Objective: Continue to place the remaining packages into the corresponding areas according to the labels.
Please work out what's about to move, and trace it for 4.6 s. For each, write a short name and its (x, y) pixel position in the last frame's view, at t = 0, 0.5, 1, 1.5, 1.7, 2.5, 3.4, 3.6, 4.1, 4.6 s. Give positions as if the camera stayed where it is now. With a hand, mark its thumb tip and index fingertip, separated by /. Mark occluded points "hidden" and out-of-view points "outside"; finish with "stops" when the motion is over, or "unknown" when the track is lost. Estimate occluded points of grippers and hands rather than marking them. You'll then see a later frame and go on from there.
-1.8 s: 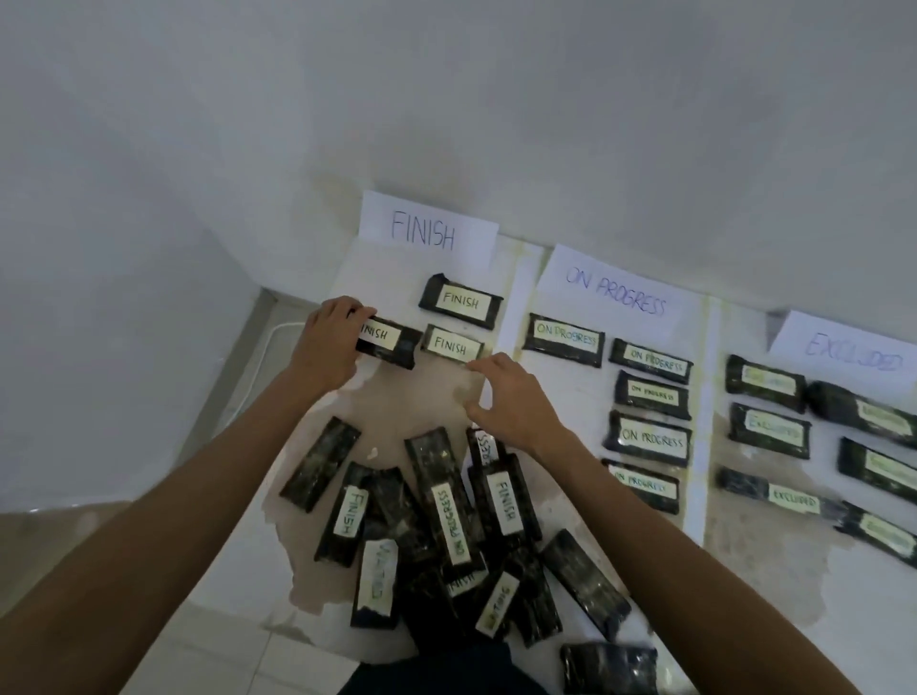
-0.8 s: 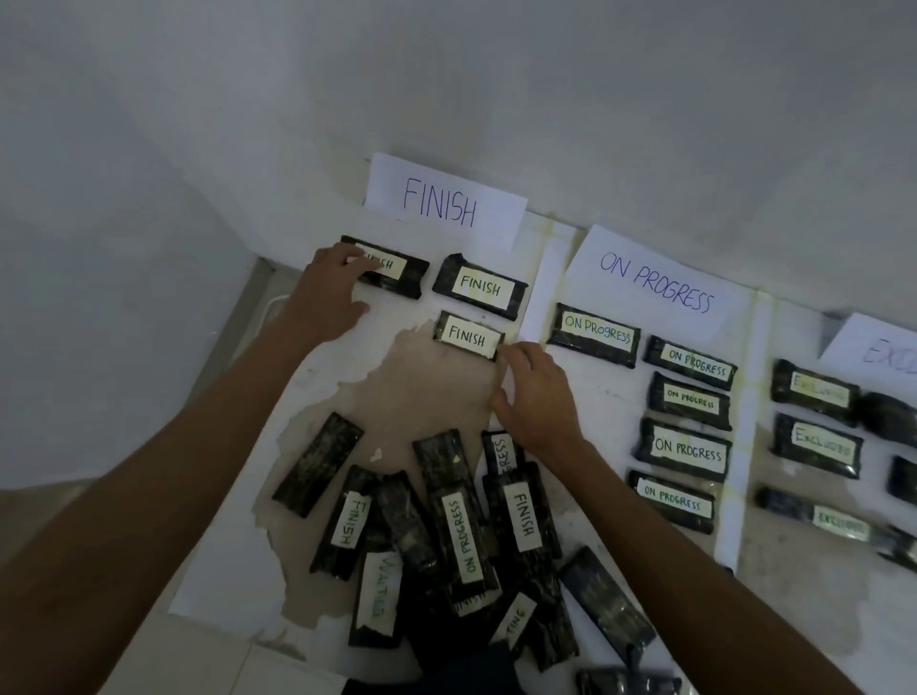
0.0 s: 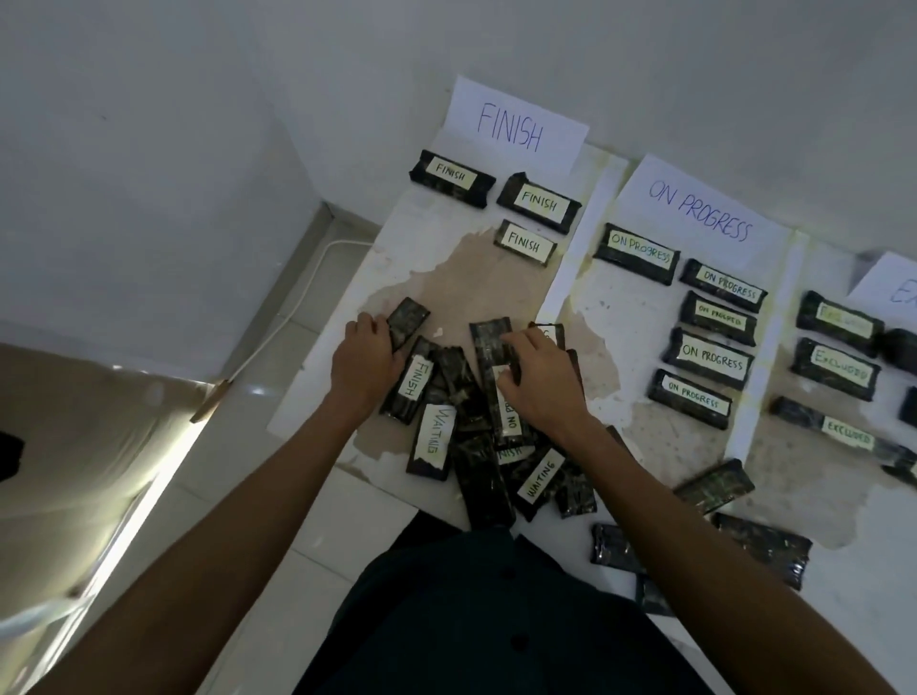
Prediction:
small black package labeled ON PROGRESS: (393, 332) (407, 323) (520, 330) (618, 302) (618, 293) (622, 299) stops
wide black package labeled FINISH: (567, 370) (567, 370) (567, 370) (567, 370) (567, 370) (558, 394) (480, 296) (446, 267) (432, 224) (435, 227)
left hand: (396, 347)/(377, 328) (391, 346)/(410, 328) (537, 354)/(485, 294) (590, 306)/(579, 273) (594, 296)/(590, 262) (522, 381)/(581, 367) (463, 319)/(480, 265) (431, 289)/(442, 239) (410, 244)/(424, 197) (420, 253)/(439, 208)
right hand: (504, 367)/(505, 338) (519, 369)/(517, 336) (526, 366)/(540, 327) (646, 329)/(638, 300) (646, 317)/(641, 288) (580, 395)/(592, 371) (554, 337)/(552, 319) (522, 313)/(518, 289) (501, 300)/(499, 284) (528, 305)/(521, 291)

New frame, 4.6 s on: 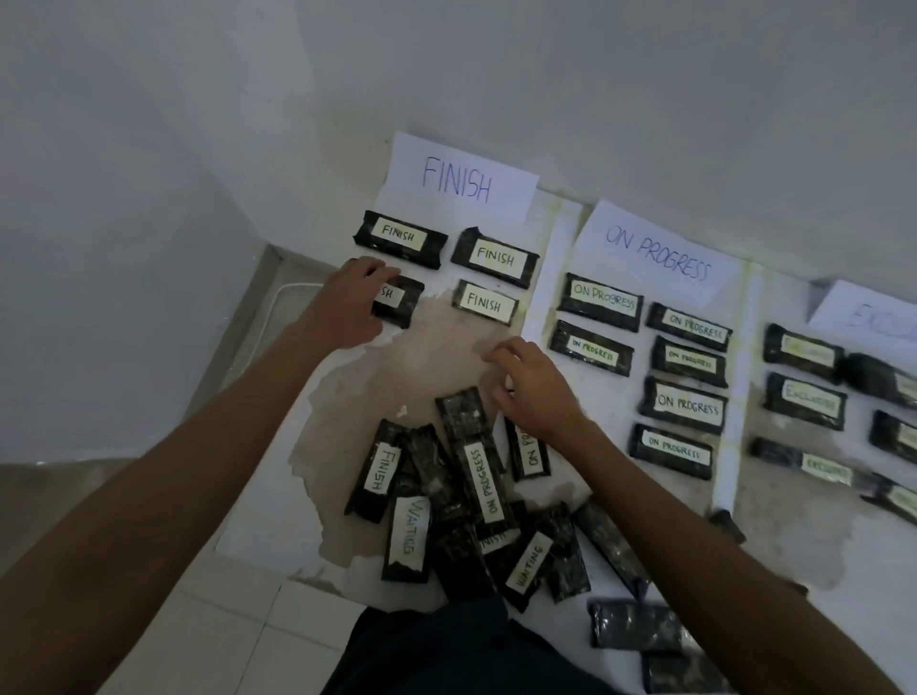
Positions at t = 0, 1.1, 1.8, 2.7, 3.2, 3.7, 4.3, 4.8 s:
black package labeled ON PROGRESS: (526, 441) (606, 448) (613, 461) (588, 402) stops
black package with faint EXCLUDED label: (612, 546) (612, 546) (612, 546) (612, 546) (617, 543) (653, 540) (674, 548) (728, 544)
left hand: (373, 326)/(390, 274) (587, 468)/(587, 417) (588, 431)/(594, 414) (559, 401)/(546, 366) (601, 537)/(610, 502) (605, 527)/(632, 504) (691, 596)/(663, 526) (694, 565)/(724, 512)
right hand: (495, 378)/(487, 360) (603, 463)/(613, 445) (614, 458)/(620, 430) (606, 430)/(609, 391) (617, 577)/(633, 528) (677, 554)/(664, 533) (674, 566)/(670, 553) (768, 575)/(763, 567)

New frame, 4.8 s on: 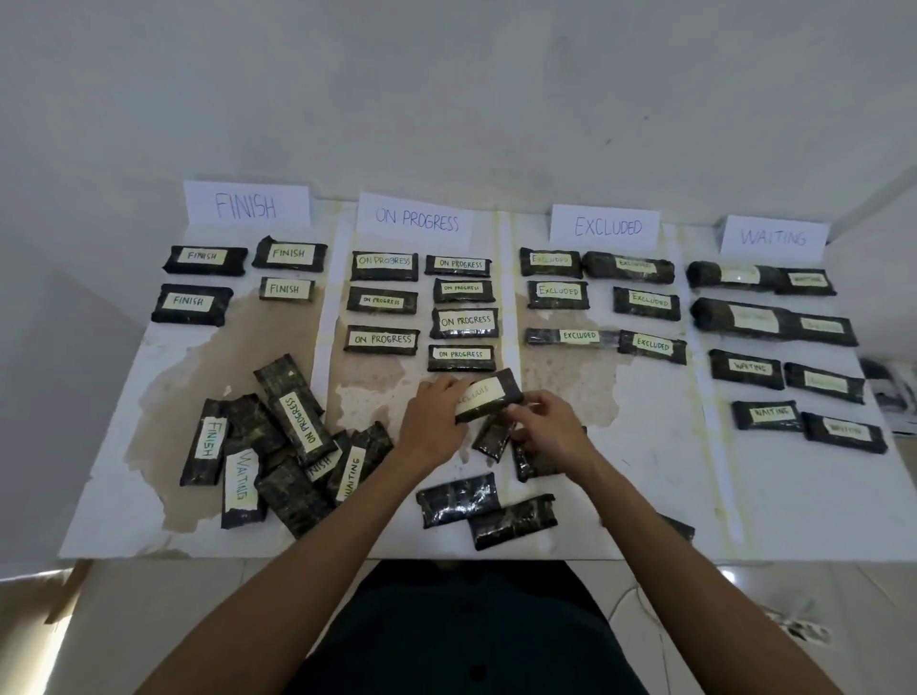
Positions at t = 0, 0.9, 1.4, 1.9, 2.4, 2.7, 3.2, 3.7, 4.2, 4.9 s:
black package with faint EXCLUDED label: (484, 396) (566, 378) stops
large black package labeled FINISH: (542, 456) (542, 456) (558, 454) (582, 424) (602, 437) (555, 416) (392, 404) (275, 346) (265, 330) (261, 329)
left hand: (464, 420)/(474, 372) (545, 395)/(559, 357) (573, 476)/(565, 424) (571, 414)/(574, 418) (592, 425)/(598, 402) (569, 450)/(541, 387) (388, 431)/(392, 375) (261, 359)/(277, 315) (252, 342)/(271, 303) (265, 427)/(266, 388)
right hand: (511, 405)/(513, 403) (607, 415)/(604, 400) (625, 443)/(615, 428) (626, 431)/(619, 423) (620, 424)/(616, 392) (571, 410)/(573, 395) (434, 386)/(434, 371) (337, 374)/(330, 358) (328, 386)/(321, 376) (288, 432)/(305, 388)

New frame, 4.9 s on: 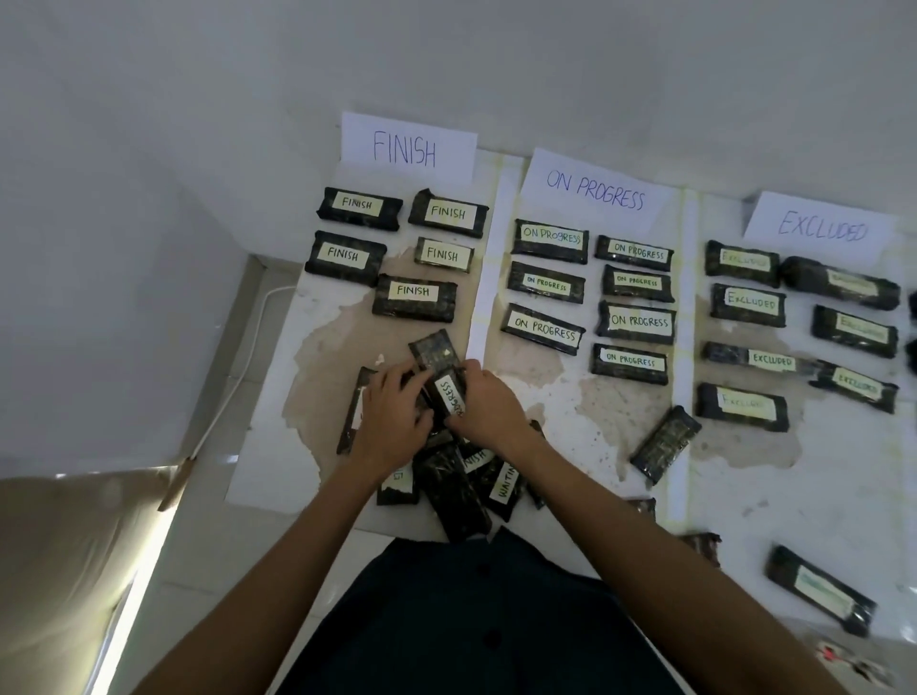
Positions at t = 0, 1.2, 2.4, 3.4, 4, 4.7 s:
black package labeled ON PROGRESS: (449, 394) (536, 371) (531, 366) stops
small black package labeled EXCLUDED: (665, 443) (665, 440) (684, 440) (831, 432) stops
black package labeled EXCLUDED: (821, 589) (821, 589) (821, 589) (821, 589) (821, 589) (860, 529)
left hand: (425, 410)/(425, 368) (516, 382)/(535, 346) (659, 454)/(662, 409) (789, 444)/(806, 406) (786, 521)/(802, 490) (874, 578)/(844, 511)
right hand: (445, 418)/(461, 372) (632, 461)/(657, 439) (696, 469)/(697, 425) (846, 453)/(842, 416) (824, 568)/(814, 520) (898, 529)/(916, 512)

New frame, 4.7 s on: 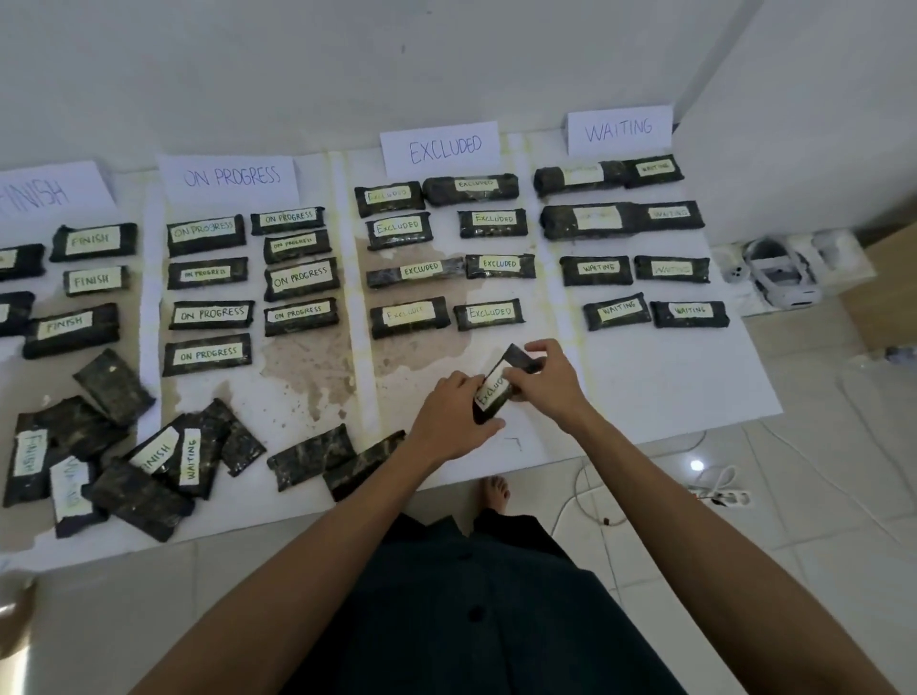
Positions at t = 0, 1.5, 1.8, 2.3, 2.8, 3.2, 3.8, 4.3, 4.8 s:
black package labeled EXCLUDED: (500, 383) (510, 352) stops
slim black package labeled FINISH: (365, 466) (377, 460) (386, 449) (388, 437) (398, 410) (364, 422) (162, 413) (74, 385) (87, 376)
left hand: (500, 416)/(482, 374) (400, 468)/(386, 434) (383, 429)/(381, 401) (389, 431)/(377, 398) (380, 404)/(387, 369) (352, 406)/(358, 371) (148, 431)/(151, 387) (38, 405)/(46, 365) (77, 384)/(73, 347)
right hand: (506, 370)/(524, 352) (441, 403)/(434, 390) (443, 399)/(436, 385) (426, 422)/(417, 403) (419, 405)/(402, 357) (387, 411)/(358, 392) (170, 426)/(162, 377) (111, 408)/(94, 381) (155, 434)/(144, 403)

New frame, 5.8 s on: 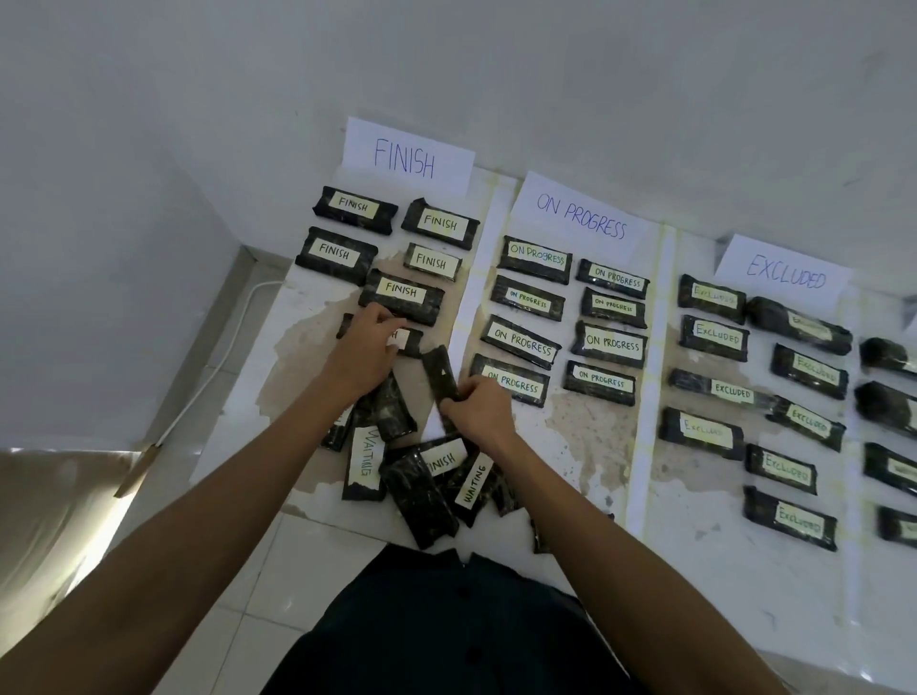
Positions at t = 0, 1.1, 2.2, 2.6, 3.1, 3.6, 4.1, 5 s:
wide black package labeled EXCLUDED: (443, 384) (476, 406) (695, 485) stops
glossy black package labeled ON PROGRESS: (565, 531) (565, 531) (565, 531) (565, 531) (604, 514) (620, 512) (603, 471) (597, 445)
left hand: (392, 343)/(401, 317) (488, 396)/(485, 371) (673, 503)/(665, 483) (664, 523)/(665, 482) (613, 513)/(619, 475) (614, 484)/(626, 471) (596, 463)/(592, 427) (482, 519)/(469, 471)
right hand: (444, 403)/(456, 407) (508, 387)/(521, 359) (731, 518)/(732, 516) (718, 526)/(723, 493) (672, 516)/(660, 491) (646, 514)/(647, 467) (628, 493)/(619, 456) (515, 481)/(481, 455)

